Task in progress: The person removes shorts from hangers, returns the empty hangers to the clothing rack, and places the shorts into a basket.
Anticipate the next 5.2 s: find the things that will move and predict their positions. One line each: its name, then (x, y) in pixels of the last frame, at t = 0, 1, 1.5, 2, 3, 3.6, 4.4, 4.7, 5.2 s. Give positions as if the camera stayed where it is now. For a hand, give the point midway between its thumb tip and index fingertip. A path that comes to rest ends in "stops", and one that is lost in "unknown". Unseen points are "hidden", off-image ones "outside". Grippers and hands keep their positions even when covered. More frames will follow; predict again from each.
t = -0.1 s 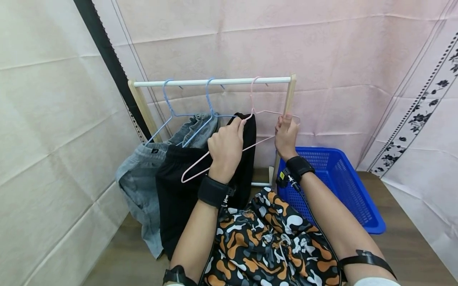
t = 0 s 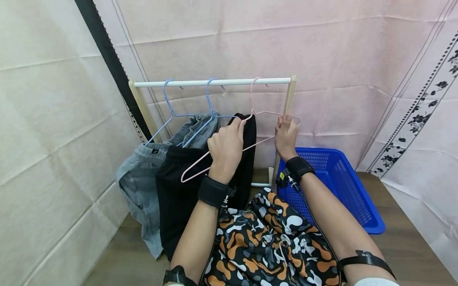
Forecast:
orange camouflage shorts: (272, 245) (272, 245) (272, 245) (272, 245) (272, 245) (272, 245) (260, 243) stops
left hand: (239, 125) (241, 151) (239, 204) (240, 225) (240, 233) (240, 233) (236, 235) stops
right hand: (283, 122) (282, 121) (281, 121) (281, 120) (297, 167) (309, 199) (290, 239) (282, 247) (276, 243)

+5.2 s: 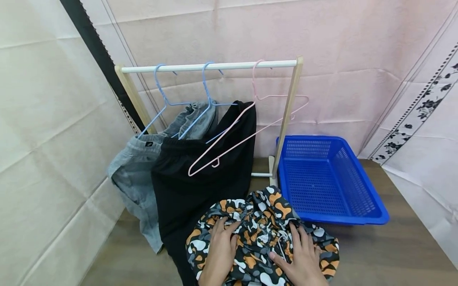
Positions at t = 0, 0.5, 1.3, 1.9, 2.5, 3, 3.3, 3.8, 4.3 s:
left hand: (237, 229) (242, 224) (258, 216) (266, 219) (259, 220) (258, 224) (257, 225) (256, 229) (257, 230)
right hand: (279, 236) (272, 231) (265, 221) (263, 225) (266, 233) (278, 229) (300, 216) (375, 197) (381, 194)

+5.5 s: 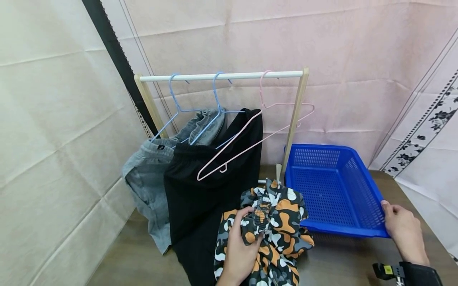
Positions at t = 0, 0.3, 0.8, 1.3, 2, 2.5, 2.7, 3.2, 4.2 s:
orange camouflage shorts: (266, 234) (274, 222) (292, 181) (331, 164) (352, 149) (366, 156) (353, 173) (332, 196) (336, 200)
left hand: (259, 219) (267, 208) (281, 171) (320, 154) (335, 150) (345, 152) (338, 158) (325, 186) (328, 201)

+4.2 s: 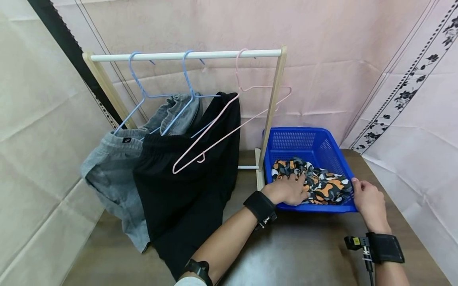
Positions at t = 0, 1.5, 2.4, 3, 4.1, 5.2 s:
left hand: (306, 184) (299, 190) (284, 204) (276, 212) (230, 198) (208, 194)
right hand: (357, 182) (359, 184) (358, 195) (332, 211) (271, 205) (260, 176)

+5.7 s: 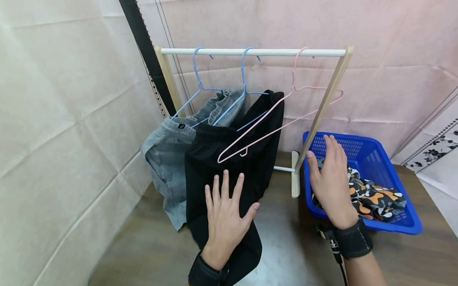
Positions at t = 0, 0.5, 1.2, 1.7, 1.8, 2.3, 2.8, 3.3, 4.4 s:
left hand: (248, 187) (248, 191) (248, 192) (244, 192) (242, 191) (211, 157) (200, 131) (203, 135) (195, 126)
right hand: (316, 143) (324, 111) (319, 106) (319, 110) stops

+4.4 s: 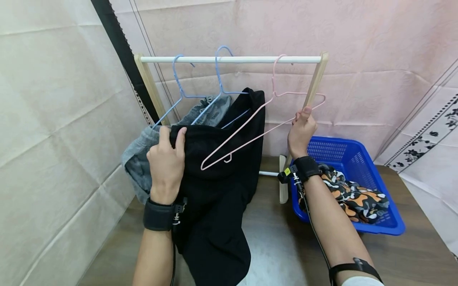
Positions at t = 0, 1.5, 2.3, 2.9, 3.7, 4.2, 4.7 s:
black shorts: (215, 182) (204, 208) (217, 218) (222, 221) (222, 225) (217, 225) (218, 224)
blue hanger: (220, 110) (193, 148) (226, 184) (239, 200) (236, 210) (226, 202) (225, 201)
left hand: (176, 134) (152, 188) (184, 206) (188, 215) (173, 220) (163, 215) (161, 216)
right hand: (299, 116) (300, 116) (299, 115) (298, 114) (301, 116) (299, 114) (301, 135)

